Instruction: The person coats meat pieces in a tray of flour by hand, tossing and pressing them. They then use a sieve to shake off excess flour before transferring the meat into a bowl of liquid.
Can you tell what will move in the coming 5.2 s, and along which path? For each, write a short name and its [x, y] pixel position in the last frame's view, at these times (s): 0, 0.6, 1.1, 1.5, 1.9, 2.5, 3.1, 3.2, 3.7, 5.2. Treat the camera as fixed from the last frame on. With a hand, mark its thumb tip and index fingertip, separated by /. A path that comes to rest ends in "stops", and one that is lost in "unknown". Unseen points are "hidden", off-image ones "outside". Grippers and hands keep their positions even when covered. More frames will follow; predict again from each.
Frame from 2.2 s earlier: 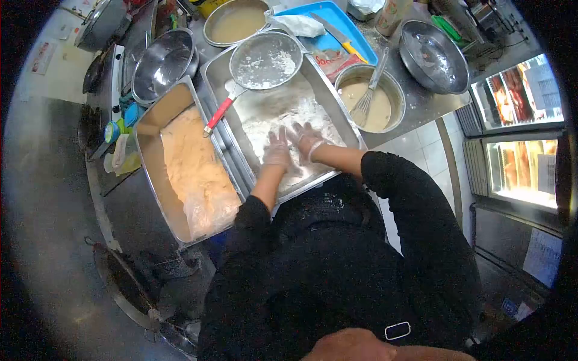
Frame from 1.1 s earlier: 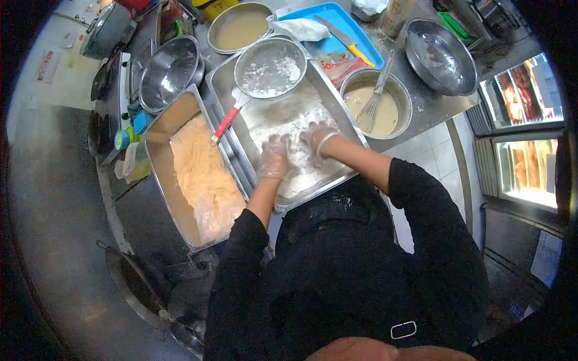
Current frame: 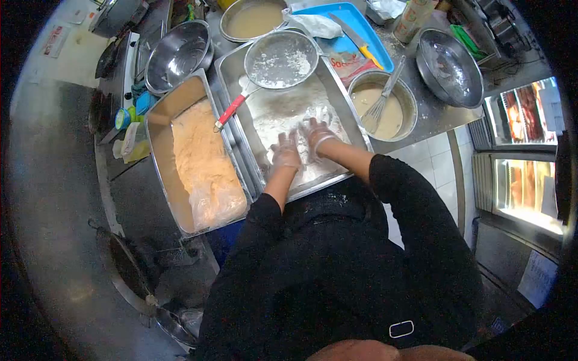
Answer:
flour-coated meat pieces: [302, 142] [300, 121] [276, 53] [282, 66] stops
left hand: [301, 163]/[288, 132] [289, 125]/[288, 116] [280, 66]/[267, 54] [293, 127]/[278, 115] [290, 150]/[289, 148] [303, 163]/[299, 150] [301, 149]/[293, 127] [305, 147]/[296, 127] [297, 146]/[295, 147] [282, 91]/[271, 84]
right hand: [312, 160]/[300, 124] [310, 140]/[315, 121] [277, 63]/[278, 50] [306, 106]/[295, 93] [306, 138]/[297, 137] [321, 152]/[316, 145] [317, 117]/[317, 115] [301, 109]/[304, 108] [316, 108]/[317, 106] [318, 148]/[312, 143]

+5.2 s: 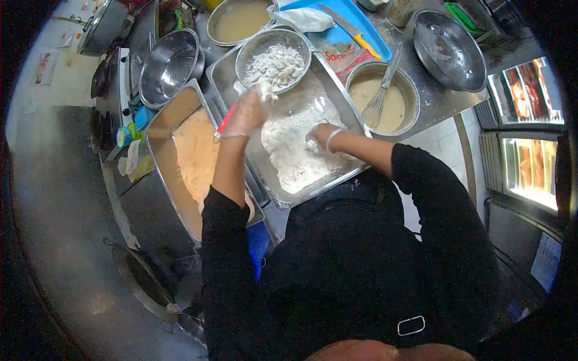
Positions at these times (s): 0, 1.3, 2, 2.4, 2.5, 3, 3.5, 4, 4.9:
left hand: [275, 98]/[264, 91] [311, 174]/[311, 150] [291, 159]/[286, 142] [278, 146]/[272, 136] [276, 144]/[268, 134] [279, 141]/[274, 131] [293, 138]/[294, 127] [285, 117]/[284, 107] [269, 161]/[272, 152]
right hand: [320, 148]/[314, 143] [338, 159]/[328, 143] [322, 165]/[312, 153] [318, 162]/[314, 157] [308, 164]/[304, 158] [315, 148]/[314, 147] [333, 139]/[322, 127] [320, 140]/[318, 136] [302, 131]/[297, 125]

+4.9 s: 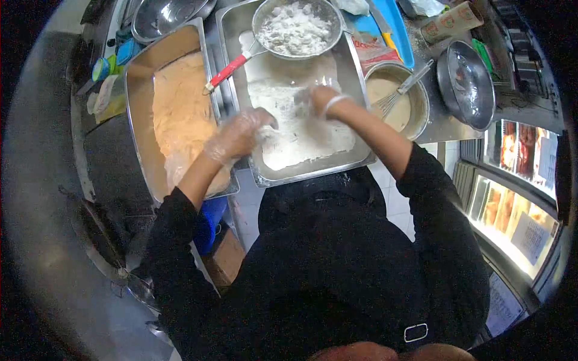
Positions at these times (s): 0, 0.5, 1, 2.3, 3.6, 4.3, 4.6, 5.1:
left hand: [265, 132]/[271, 123] [280, 141]/[283, 135] [297, 151]/[299, 146] [297, 136]/[302, 126] [252, 67]/[248, 47] [249, 65]/[241, 55] [250, 65]/[240, 51] [260, 73]/[247, 69]
right hand: [304, 108]/[300, 99] [313, 115]/[311, 112] [326, 114]/[324, 112] [328, 111]/[329, 111] [312, 98]/[312, 92] [317, 113]/[317, 107] [279, 145]/[277, 138] [329, 123]/[326, 116]

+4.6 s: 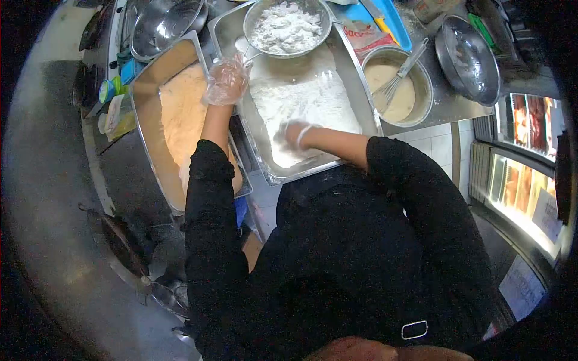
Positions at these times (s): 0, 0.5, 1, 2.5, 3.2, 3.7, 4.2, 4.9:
metal sieve with red handle: [287, 26] [289, 30] [290, 52] [277, 53] [296, 45] [297, 43] [297, 67] [282, 43]
flour-coated meat pieces: [286, 29] [289, 33] [294, 56] [275, 57] [295, 50] [297, 47] [305, 70] [282, 49]
left hand: [247, 68]/[236, 57] [257, 76]/[245, 73] [293, 115]/[282, 109] [278, 142]/[273, 137] [288, 135]/[282, 132] [302, 92]/[301, 88] [287, 76]/[275, 63] [257, 136]/[252, 122]
right hand: [287, 143]/[285, 136] [332, 115]/[329, 108] [287, 98]/[281, 100] [319, 91]/[322, 109] [334, 83]/[338, 103] [339, 83]/[344, 102] [334, 105]/[340, 121] [318, 90]/[322, 102]

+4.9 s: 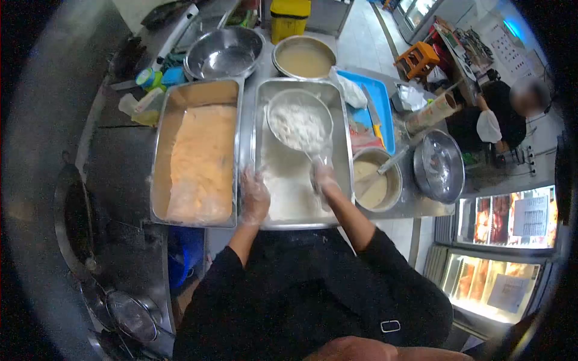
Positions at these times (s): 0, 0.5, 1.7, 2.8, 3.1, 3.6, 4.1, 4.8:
metal sieve with red handle: [300, 122] [305, 124] [305, 131] [303, 131] [303, 129] [305, 111] [307, 125] [306, 120]
flour-coated meat pieces: [298, 126] [307, 130] [307, 140] [302, 133] [301, 132] [305, 115] [305, 127] [306, 123]
left hand: [263, 182]/[264, 170] [258, 182]/[261, 172] [258, 184]/[262, 173] [255, 184]/[247, 163] [254, 185]/[245, 162] stops
right hand: [315, 167]/[313, 179] [317, 161]/[316, 176] [322, 175]/[319, 176] [306, 168]/[305, 180] [303, 169]/[300, 180] [308, 156]/[303, 164] [310, 167]/[307, 179] [311, 168]/[307, 179]

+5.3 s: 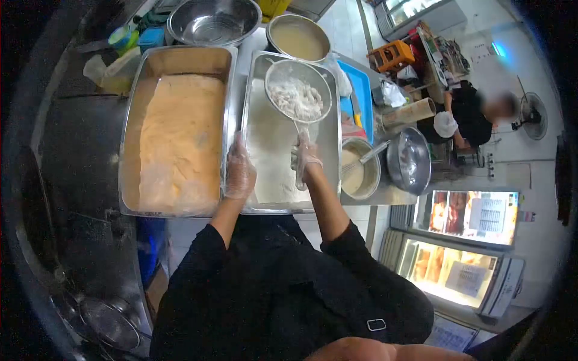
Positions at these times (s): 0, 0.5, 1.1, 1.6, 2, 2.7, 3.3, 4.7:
metal sieve with red handle: [298, 92] [301, 92] [304, 98] [296, 100] [305, 111] [308, 102] [308, 110] [301, 116]
flour-coated meat pieces: [296, 98] [300, 100] [301, 100] [298, 112] [305, 114] [306, 113] [306, 117] [298, 122]
left hand: [244, 160]/[238, 135] [244, 161]/[237, 134] [244, 159]/[237, 132] [244, 155]/[240, 132] [244, 160]/[240, 134] [244, 162]/[239, 134] [269, 161]/[263, 142] [280, 145]/[279, 150]
right hand: [304, 137]/[299, 154] [312, 135]/[306, 149] [311, 144]/[303, 156] [299, 140]/[292, 152] [307, 150]/[299, 163] [307, 145]/[297, 158] [303, 147]/[295, 158] [298, 180]/[297, 179]

